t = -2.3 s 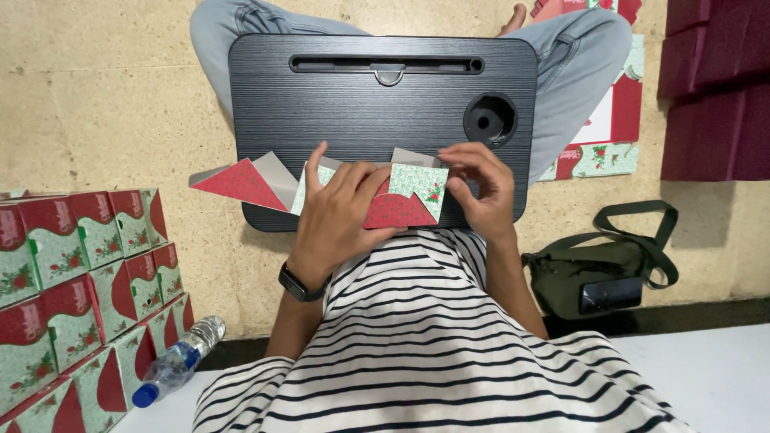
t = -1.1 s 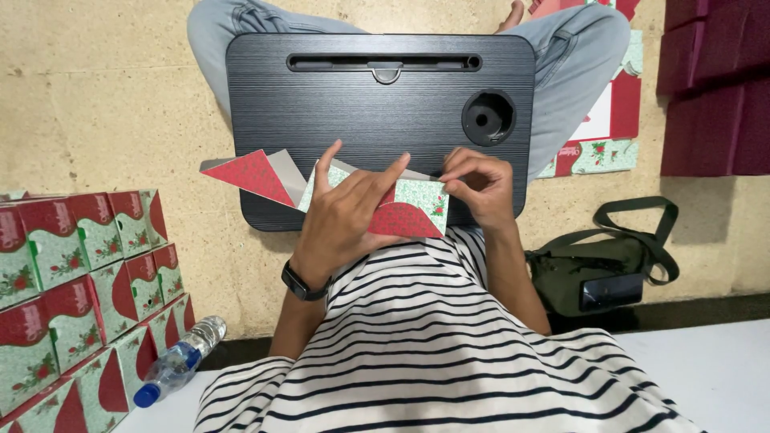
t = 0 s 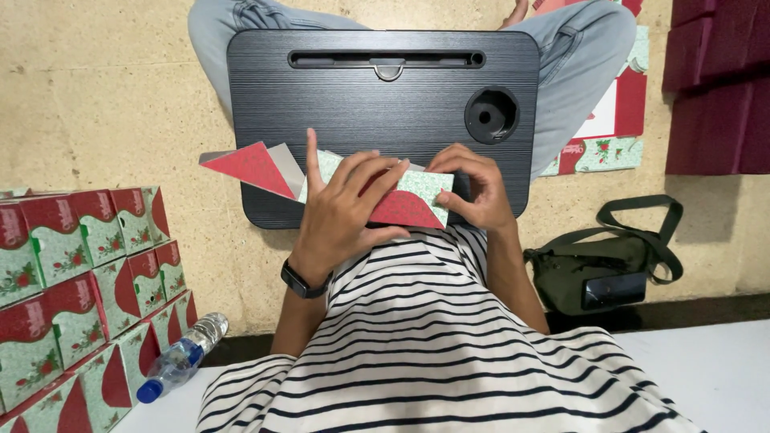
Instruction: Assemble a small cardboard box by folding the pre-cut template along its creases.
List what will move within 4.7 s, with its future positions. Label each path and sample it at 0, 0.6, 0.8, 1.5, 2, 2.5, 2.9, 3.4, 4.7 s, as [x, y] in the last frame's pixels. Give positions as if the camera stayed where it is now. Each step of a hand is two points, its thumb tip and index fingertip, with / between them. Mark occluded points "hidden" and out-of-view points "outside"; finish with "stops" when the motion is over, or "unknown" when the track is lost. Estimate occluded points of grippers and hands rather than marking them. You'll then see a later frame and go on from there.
red and green floral cardboard box: [349, 186] [346, 184] [348, 184] [364, 200] [392, 194] [434, 147] [443, 149] [444, 148] [450, 154]
left hand: [414, 233]/[408, 162] [421, 239]/[443, 153] [431, 234]/[438, 170] [257, 163]/[253, 150] [303, 178]/[313, 138] [360, 198]/[343, 138] [397, 170]/[392, 163] [397, 163]/[399, 158] [406, 173]/[409, 170]
right hand: [434, 197]/[430, 177] [448, 190]/[432, 180] [507, 164]/[452, 148] [475, 216]/[477, 170] [453, 189]/[459, 158] [471, 167]/[471, 157] [475, 171]/[474, 167] [497, 149]/[499, 141] [453, 190]/[467, 167]

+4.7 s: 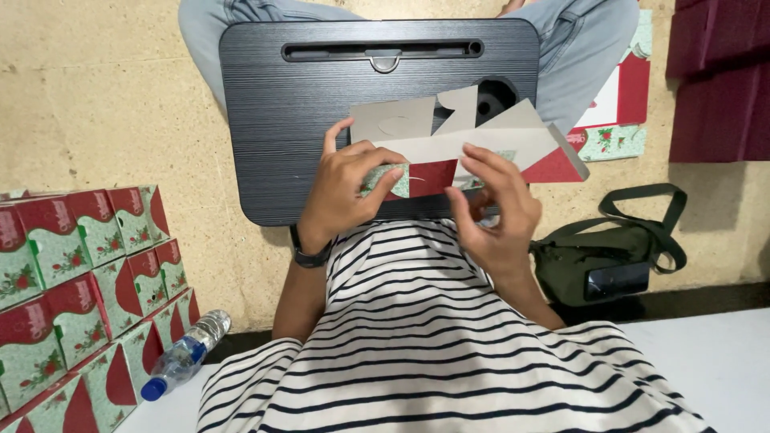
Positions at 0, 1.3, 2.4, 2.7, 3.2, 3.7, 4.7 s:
red and green floral cardboard box: [448, 149] [446, 153] [450, 151] [446, 139] [431, 147] [396, 145] [378, 131]
left hand: [403, 169]/[406, 166] [397, 177]/[378, 171] [407, 174]/[417, 165] [345, 190]/[369, 148] [299, 147]/[336, 130] [359, 215]/[346, 130] [332, 209]/[335, 132]
right hand: [450, 186]/[464, 162] [432, 169]/[430, 167] [431, 174]/[427, 173] [428, 188]/[426, 186] [419, 232]/[428, 229] [422, 209]/[436, 200] [472, 141]/[450, 138]

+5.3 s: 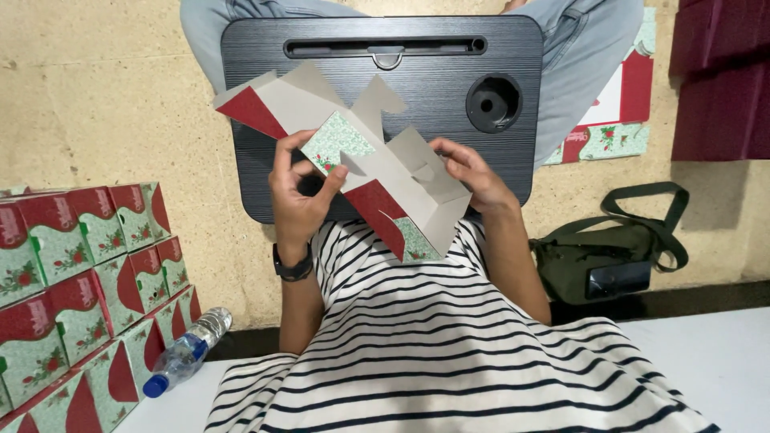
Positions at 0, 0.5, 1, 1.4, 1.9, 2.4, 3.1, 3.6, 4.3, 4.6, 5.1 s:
red and green floral cardboard box: [367, 159] [364, 173] [362, 181] [371, 174] [370, 171] [381, 181] [400, 185] [402, 178] [410, 161] [390, 167] [405, 175]
left hand: [344, 169]/[315, 132] [344, 177]/[331, 168] [363, 201]/[345, 188] [380, 187]/[369, 174] [387, 190]/[384, 171] [382, 186]/[390, 178] [418, 224]/[410, 172] [403, 232]/[411, 175] [354, 201]/[363, 162] [353, 187]/[352, 156] [367, 208]/[370, 159]
right hand: [438, 159]/[423, 148] [431, 167]/[430, 166] [423, 164]/[417, 163] [440, 238]/[433, 214] [441, 230]/[441, 234] [442, 197]/[436, 208] [442, 187]/[439, 200] [441, 187]/[440, 199] [533, 138]/[514, 137] [492, 170]/[490, 150] [437, 218]/[436, 189]

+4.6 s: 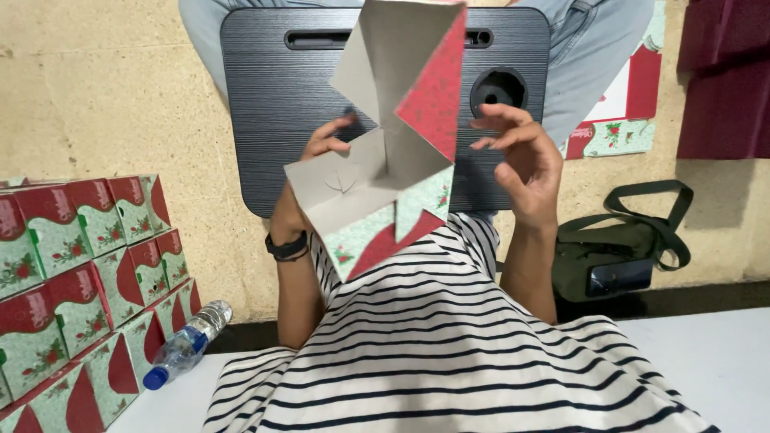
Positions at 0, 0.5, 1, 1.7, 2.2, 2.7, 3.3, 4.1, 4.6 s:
red and green floral cardboard box: [391, 162] [406, 170] [421, 160] [407, 179] [403, 181] [403, 179] [401, 184] [404, 177] [407, 174]
left hand: [353, 183]/[352, 151] [367, 204]/[370, 153] [318, 162]/[321, 127] [391, 192]/[386, 194] [394, 193]/[390, 196] [392, 188]/[391, 195] [402, 191]/[397, 199] [411, 227]/[399, 162] [407, 219]/[406, 164]
right hand: [495, 166]/[493, 145] [439, 215]/[437, 185] [446, 183]/[457, 178] [431, 177]/[448, 175] [421, 181]/[429, 170] [426, 174]/[422, 170] [411, 189]/[408, 186] [397, 230]/[404, 160] [400, 228]/[406, 163]

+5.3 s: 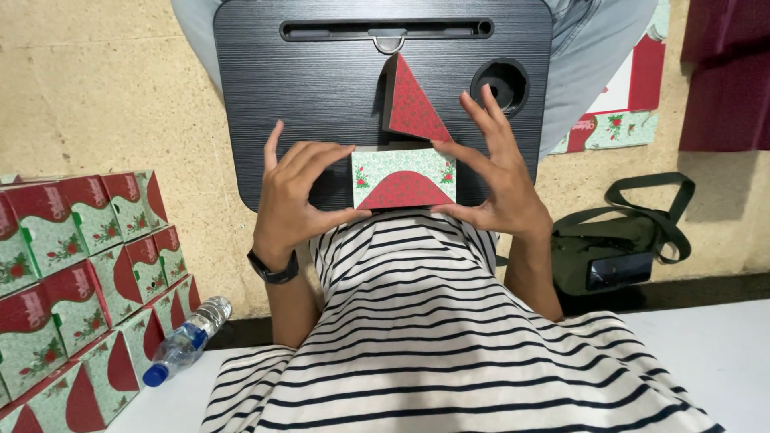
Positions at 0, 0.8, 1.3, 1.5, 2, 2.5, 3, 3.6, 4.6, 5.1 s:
red and green floral cardboard box: [405, 156] [404, 153] [412, 102] [449, 100] [449, 105] [447, 107] [445, 108] [447, 108] [444, 104] [443, 103]
left hand: [374, 212]/[355, 147] [377, 212]/[356, 156] [411, 210]/[406, 181] [381, 190]/[375, 186] [393, 99]/[387, 80] [395, 100]/[392, 82] [388, 119]/[382, 87] [400, 107]/[406, 79] [399, 124]/[403, 102] [399, 126]/[402, 106]
right hand: [424, 212]/[432, 145] [430, 199]/[434, 142] [465, 123]/[469, 103] [492, 117]/[492, 114] [490, 120]/[494, 92] [480, 120]/[491, 90] [479, 127]/[503, 104] [494, 113]/[506, 73] [488, 117]/[491, 89] [487, 123]/[490, 94]

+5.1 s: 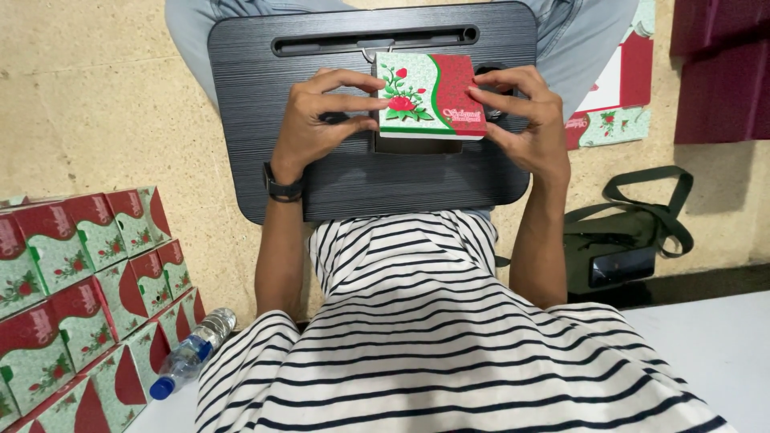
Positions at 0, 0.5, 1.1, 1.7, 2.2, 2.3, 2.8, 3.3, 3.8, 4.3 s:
left hand: [384, 125]/[386, 105] [383, 126]/[385, 106] [377, 130]/[382, 117] [378, 136]/[381, 132] [378, 141]/[379, 138] [377, 140]/[379, 137] [376, 138]/[379, 137] [387, 142]/[382, 131] [427, 133]/[418, 110] [408, 72]/[397, 37]
right hand: [471, 118]/[472, 90] [470, 116]/[470, 89] [465, 124]/[464, 99] [456, 141]/[458, 115] [455, 139]/[456, 126] [453, 139]/[455, 126] [456, 137]/[455, 126] [459, 134]/[455, 124] [464, 146]/[475, 106] [491, 110]/[492, 78]

